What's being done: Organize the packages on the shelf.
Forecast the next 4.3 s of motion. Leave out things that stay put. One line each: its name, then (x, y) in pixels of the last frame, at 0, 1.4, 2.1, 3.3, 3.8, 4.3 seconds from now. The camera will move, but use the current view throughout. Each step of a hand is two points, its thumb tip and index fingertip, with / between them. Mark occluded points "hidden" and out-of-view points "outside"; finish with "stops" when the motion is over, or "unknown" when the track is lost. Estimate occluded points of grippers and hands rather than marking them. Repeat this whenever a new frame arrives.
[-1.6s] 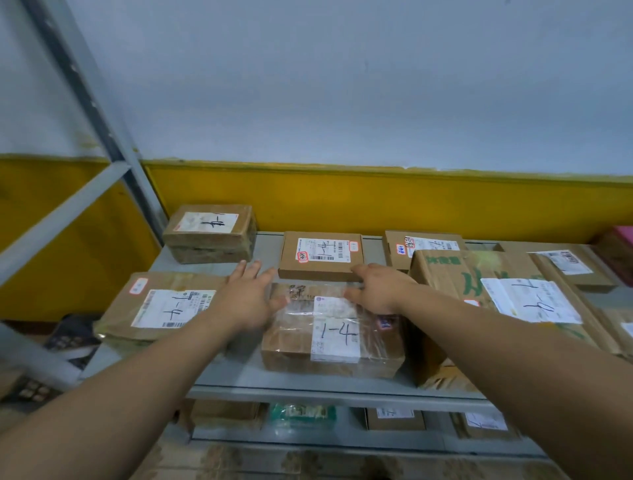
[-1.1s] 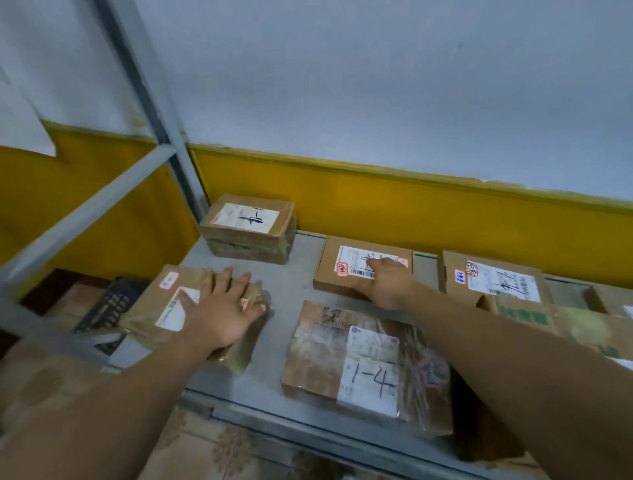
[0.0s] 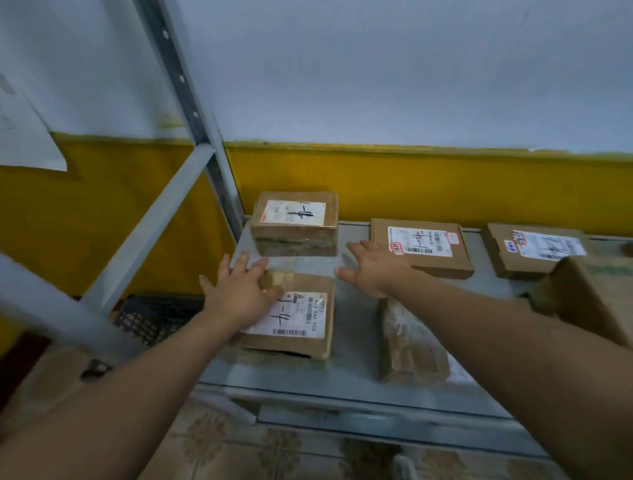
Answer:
brown taped box with white label marked 1-4: (295, 222) (294, 221) (293, 230) (297, 234) stops
left hand: (285, 279)/(265, 250) (293, 299)/(278, 263) (294, 299)/(278, 264) (316, 329)/(306, 278) (315, 333)/(304, 282) (326, 417)/(316, 354)
right hand: (335, 268)/(349, 238) (310, 235)/(327, 199) (297, 241)/(304, 206) (384, 289)/(408, 268) (388, 293)/(411, 272) (376, 341)/(394, 291)

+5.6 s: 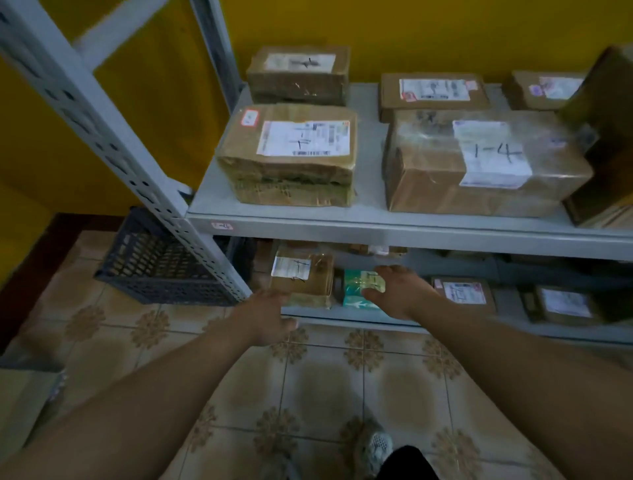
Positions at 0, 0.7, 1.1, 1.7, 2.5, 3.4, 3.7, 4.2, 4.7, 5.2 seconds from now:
left hand: (300, 322)/(291, 303) (315, 279)/(304, 261) (318, 287)/(305, 264) (316, 278)/(306, 259) (316, 280)/(306, 257) (316, 280)/(305, 257) (316, 279)/(306, 258) (316, 280)/(305, 258) (316, 278)/(306, 258) (336, 281)/(328, 259)
right hand: (361, 288)/(377, 265) (346, 298)/(354, 266) (346, 298)/(354, 267) (346, 290)/(355, 266) (310, 238)/(316, 224) (328, 234)/(330, 217) (342, 249)/(353, 236) (350, 247)/(354, 231) (350, 250)/(358, 237) (370, 281)/(382, 266)

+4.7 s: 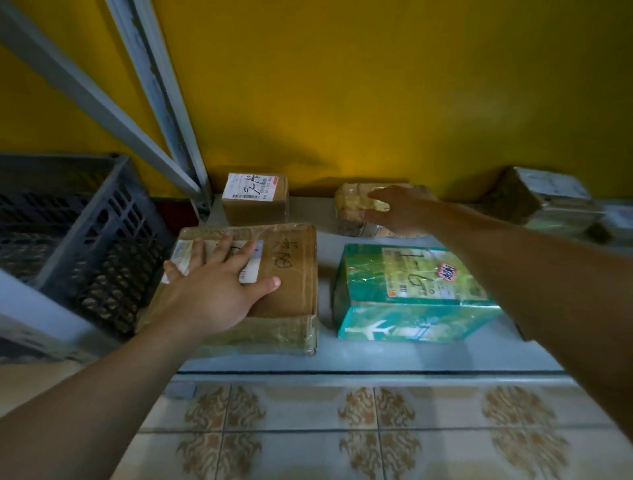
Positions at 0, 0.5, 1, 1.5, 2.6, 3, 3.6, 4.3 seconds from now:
cube-shaped taped box marked 1-6: (542, 201) (542, 201) (542, 201) (542, 201) (542, 202) (531, 202) (512, 206) (512, 207)
left hand: (278, 274)/(255, 233) (329, 276)/(304, 231) (468, 305)/(439, 251) (496, 291)/(458, 242) (499, 279)/(454, 233) (506, 281)/(453, 234) (497, 279)/(452, 235) (501, 279)/(452, 234)
right hand: (351, 210)/(363, 193) (410, 272)/(427, 240) (567, 327)/(589, 290) (556, 316)/(572, 278) (531, 216)/(556, 187) (525, 204)/(526, 191) (506, 219)/(512, 195) (506, 213)/(504, 190)

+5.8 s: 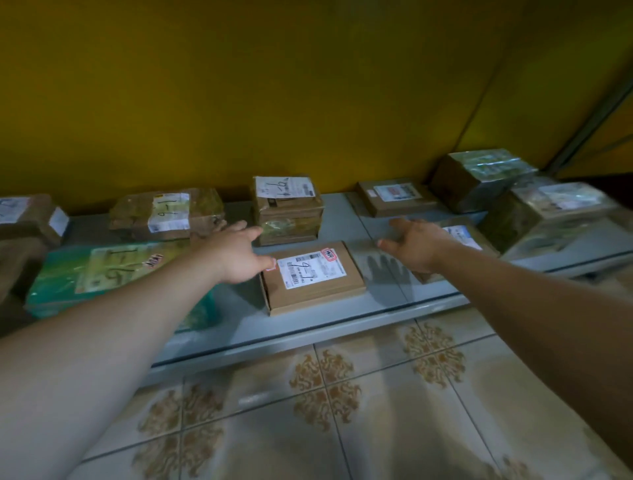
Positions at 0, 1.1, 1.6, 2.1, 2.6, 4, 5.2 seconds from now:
low box with blue-and-white label marked 1-7: (457, 247) (424, 248) (423, 254) (426, 257) (434, 256) (443, 253) (461, 249)
left hand: (278, 256)/(261, 221) (447, 254)/(423, 236) (439, 261)/(415, 239) (454, 251)/(427, 223) (454, 252)/(426, 222) (462, 251)/(432, 222) (550, 198)/(514, 184)
right hand: (376, 238)/(391, 216) (452, 234)/(455, 215) (452, 241)/(455, 219) (451, 220)/(453, 208) (414, 203)/(416, 184) (501, 214)/(497, 195) (569, 193)/(558, 178)

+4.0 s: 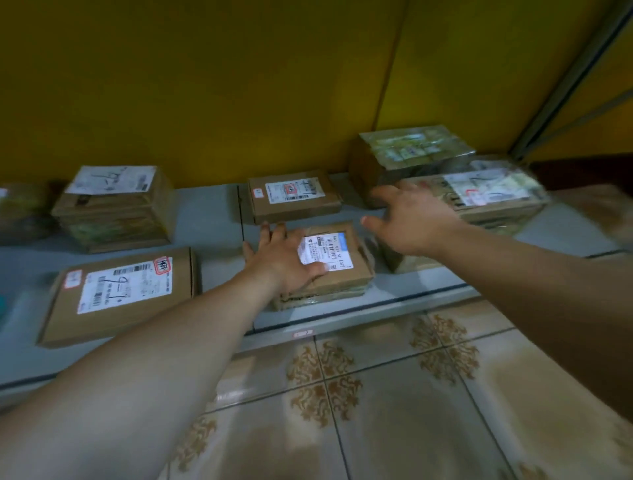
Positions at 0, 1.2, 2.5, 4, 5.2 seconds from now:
large printed carton with arrows and red sticker: (470, 210) (469, 214) (471, 223) stops
left hand: (328, 262)/(304, 222) (456, 190)/(414, 171) (445, 204)/(405, 182) (474, 189)/(428, 172) (475, 187)/(428, 172)
right hand: (362, 214)/(372, 187) (491, 182)/(488, 162) (493, 193)/(491, 172) (434, 157)/(427, 125) (449, 154)/(441, 135)

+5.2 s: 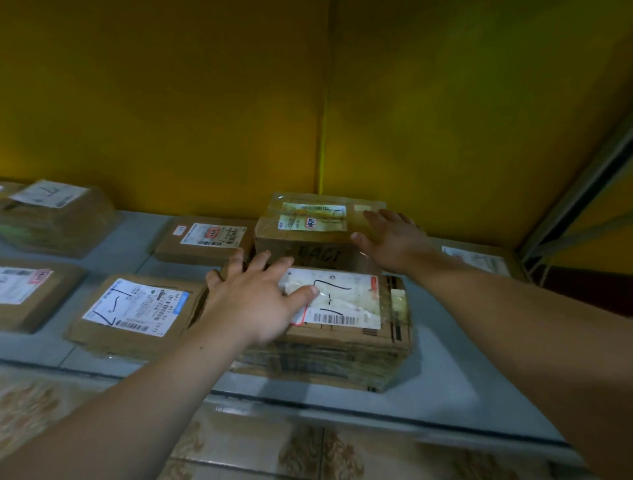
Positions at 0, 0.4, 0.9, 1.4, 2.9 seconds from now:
small flat brown box with white label: (480, 264) (481, 270) (481, 270) (472, 269) (465, 275)
left hand: (317, 282)/(291, 249) (388, 279)/(365, 248) (413, 285)/(381, 258) (413, 285)/(383, 259) (414, 285)/(382, 253)
right hand: (352, 233)/(365, 209) (433, 265)/(449, 243) (451, 258)/(452, 256) (445, 271)/(457, 256) (434, 284)/(447, 262)

